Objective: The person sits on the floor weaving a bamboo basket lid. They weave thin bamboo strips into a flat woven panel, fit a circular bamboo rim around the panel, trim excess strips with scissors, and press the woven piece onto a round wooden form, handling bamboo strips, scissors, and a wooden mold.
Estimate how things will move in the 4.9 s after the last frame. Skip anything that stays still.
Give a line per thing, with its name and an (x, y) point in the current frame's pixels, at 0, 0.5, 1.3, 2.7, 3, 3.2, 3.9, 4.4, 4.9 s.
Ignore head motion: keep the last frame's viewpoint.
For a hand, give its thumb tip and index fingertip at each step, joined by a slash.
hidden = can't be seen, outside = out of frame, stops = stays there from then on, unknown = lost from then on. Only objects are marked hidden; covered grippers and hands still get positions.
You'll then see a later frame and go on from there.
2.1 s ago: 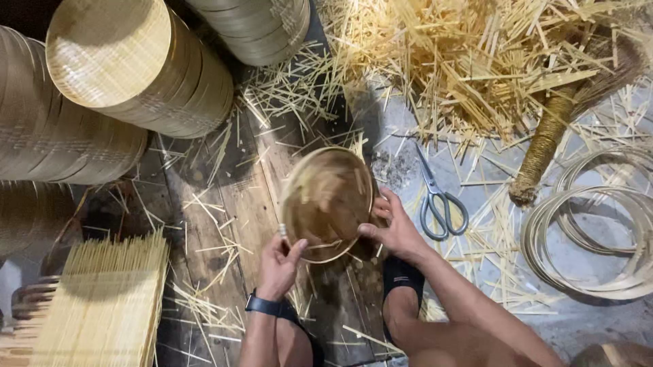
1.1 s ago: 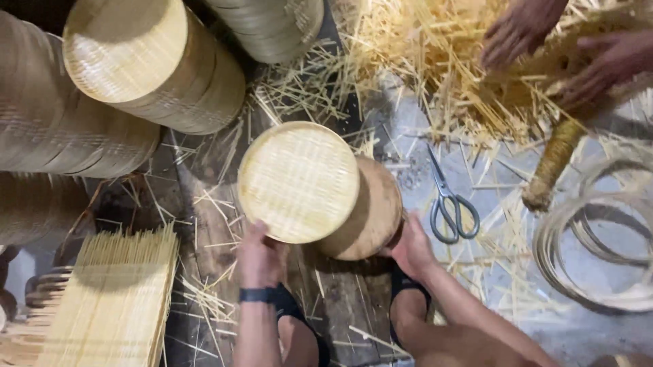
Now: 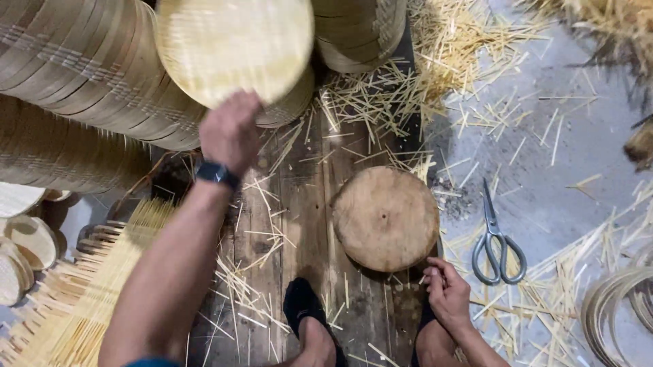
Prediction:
round woven bamboo lid: (235, 43) (214, 24) (216, 30) (242, 28) stops
woven bamboo panel: (97, 296) (97, 296) (97, 296) (97, 296) (97, 296) (120, 292) (302, 265) (387, 230) (384, 224)
left hand: (246, 99)/(259, 104) (239, 73)/(240, 72) (231, 91)/(223, 65) unknown
right hand: (432, 271)/(429, 259) (432, 274)/(429, 263) (429, 277)/(426, 267) (436, 277)/(434, 269) (437, 273)/(435, 265) (435, 272)/(433, 264) (438, 265)/(434, 257) (473, 237)/(459, 239) (436, 245)/(450, 228)

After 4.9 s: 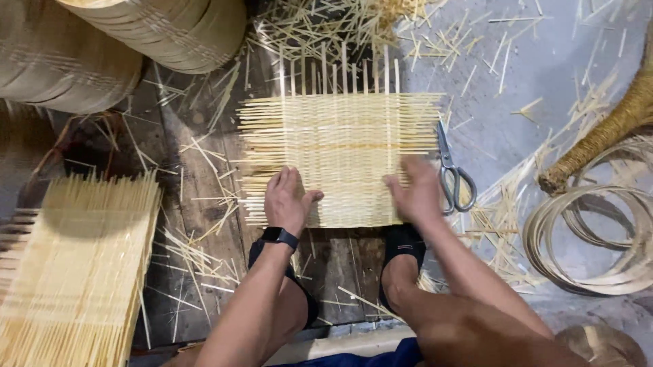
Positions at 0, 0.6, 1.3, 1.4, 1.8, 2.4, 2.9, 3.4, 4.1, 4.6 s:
woven bamboo panel: (342, 158) (344, 161) (363, 149) (365, 145) (355, 149) (322, 180) stops
thin bamboo rim hoop: (590, 240) (590, 240) (613, 253) (616, 253) (601, 250) (527, 121) (414, 157) (370, 132) (403, 302) (414, 263)
left hand: (320, 195)/(293, 170) (322, 198)/(293, 168) (351, 224)/(361, 179) (350, 222)/(361, 177) (347, 217)/(357, 172) (397, 156)/(427, 151) (296, 143)/(309, 165) (349, 207)/(360, 198) (311, 223)/(320, 222) (284, 172)/(332, 230)
right hand: (395, 177)/(408, 158) (390, 179)/(405, 160) (565, 273)/(580, 272) (569, 277)/(571, 273) (587, 279)/(591, 280) outside (508, 113)/(485, 143) (359, 191)/(375, 149) (334, 240)/(344, 226) (341, 214)/(356, 197)

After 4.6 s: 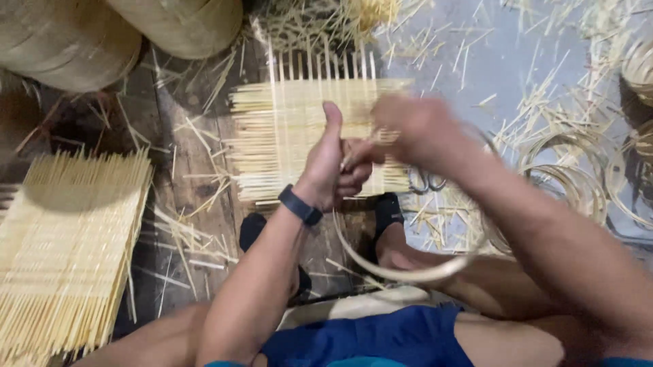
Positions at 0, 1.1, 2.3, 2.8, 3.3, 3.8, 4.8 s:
woven bamboo panel: (311, 138) (311, 138) (311, 138) (311, 138) (363, 127) (359, 135) (356, 139)
thin bamboo rim hoop: (413, 202) (335, 141) (340, 153) (342, 159) (371, 114) (367, 128) (365, 123)
left hand: (320, 104)/(354, 157) (282, 143)/(276, 138) (289, 167)/(282, 162) (286, 173)/(279, 170) (353, 93)/(348, 88) (342, 109)/(342, 105) (341, 98)/(332, 109)
right hand: (360, 146)/(373, 131) (388, 133)/(391, 125) (382, 141)/(387, 140) (381, 152)/(386, 148) (333, 194)/(331, 165) (338, 201)/(330, 173) (366, 111)/(362, 103)

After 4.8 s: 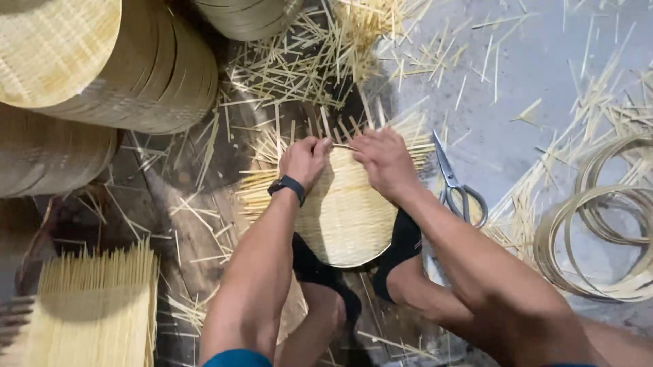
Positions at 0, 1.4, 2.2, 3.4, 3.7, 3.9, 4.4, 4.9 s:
round wooden mold: hidden hidden hidden (391, 162) (362, 179) (363, 170) (378, 184) (367, 186)
woven bamboo panel: (344, 202) (332, 209) (345, 211) (399, 146) (365, 180) (366, 171) (378, 183) (368, 185)
thin bamboo rim hoop: (344, 206) (339, 207) (350, 209) (394, 150) (362, 179) (363, 171) (377, 184) (366, 187)
large metal scissors: (453, 185) (453, 185) (453, 185) (453, 185) (458, 169) (462, 167) (499, 169) (451, 166)
left hand: (327, 133)/(321, 142) (288, 183)/(287, 185) (296, 197)/(295, 203) (383, 155)/(376, 141) (375, 225)/(379, 214) (371, 183)/(330, 159) (387, 219)/(391, 165) (376, 205)/(351, 156)
right hand: (355, 156)/(350, 144) (287, 176)/(295, 172) (292, 187)/(292, 170) (531, 203)/(533, 195) (459, 193)/(475, 172) (461, 195)/(469, 182) (480, 184)/(485, 193) (434, 185)/(443, 202)

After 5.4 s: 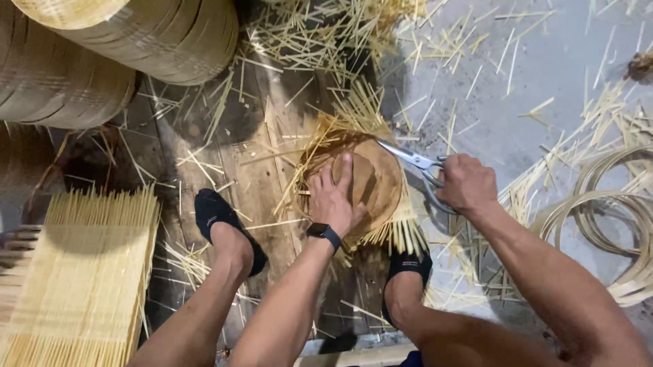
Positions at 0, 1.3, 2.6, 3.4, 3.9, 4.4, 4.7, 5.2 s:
round wooden mold: (354, 183) (353, 184) (354, 190) (351, 188) (350, 184) (353, 196) (349, 196) (345, 198)
woven bamboo panel: (352, 183) (353, 184) (354, 190) (351, 188) (350, 184) (353, 196) (349, 196) (345, 198)
thin bamboo rim hoop: (353, 183) (353, 184) (354, 190) (351, 188) (350, 184) (353, 196) (349, 196) (345, 198)
large metal scissors: (424, 164) (433, 154) (419, 156) (410, 150) (415, 145) (409, 157) (415, 146) (405, 151)
left hand: (364, 205)/(346, 150) (378, 206)/(366, 165) (363, 222)/(363, 162) (354, 211)/(357, 163) (379, 209)/(355, 160) (370, 229)/(374, 188) (352, 236)/(372, 199) (336, 223)/(364, 199)
right hand: (438, 174)/(447, 163) (432, 167)/(449, 150) (435, 156)/(436, 152) (438, 159)/(445, 157) (436, 158)/(447, 148) (434, 156)/(441, 148) (432, 164)/(448, 148) (430, 158)/(435, 145)

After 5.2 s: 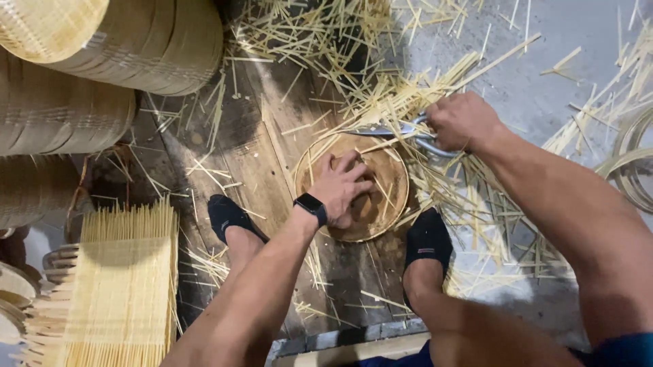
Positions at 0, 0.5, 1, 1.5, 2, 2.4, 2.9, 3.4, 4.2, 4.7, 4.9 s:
round wooden mold: (352, 187) (356, 190) (355, 182) (359, 185) (368, 182) (372, 188) (370, 191) (366, 187) (365, 180) (353, 156) (358, 139)
woven bamboo panel: (352, 187) (356, 190) (355, 182) (359, 185) (368, 182) (372, 188) (370, 191) (366, 187) (365, 180) (353, 156) (350, 137)
thin bamboo rim hoop: (352, 187) (356, 190) (355, 182) (359, 185) (368, 182) (372, 188) (370, 191) (366, 187) (365, 180) (353, 156) (353, 138)
large metal scissors: (407, 131) (398, 134) (408, 130) (491, 89) (507, 197) (499, 107) (488, 106) stops
left hand: (345, 213)/(371, 186) (345, 228)/(379, 190) (353, 221)/(380, 190) (369, 208)/(378, 183) (383, 196)/(345, 156) (380, 143)/(373, 123) (404, 146)/(395, 138) (317, 174)/(310, 173) (339, 211)/(350, 216) (346, 199)/(346, 193) (332, 196)/(326, 199)
right hand: (436, 135)/(440, 120) (433, 135)/(435, 121) (434, 134)/(444, 119) (493, 113)/(508, 100) (534, 189)/(537, 184) (482, 149)/(504, 136) (416, 178)/(422, 178) (436, 169)/(438, 174) (415, 175)/(412, 177) (399, 169)/(402, 172) (390, 167)/(418, 127)

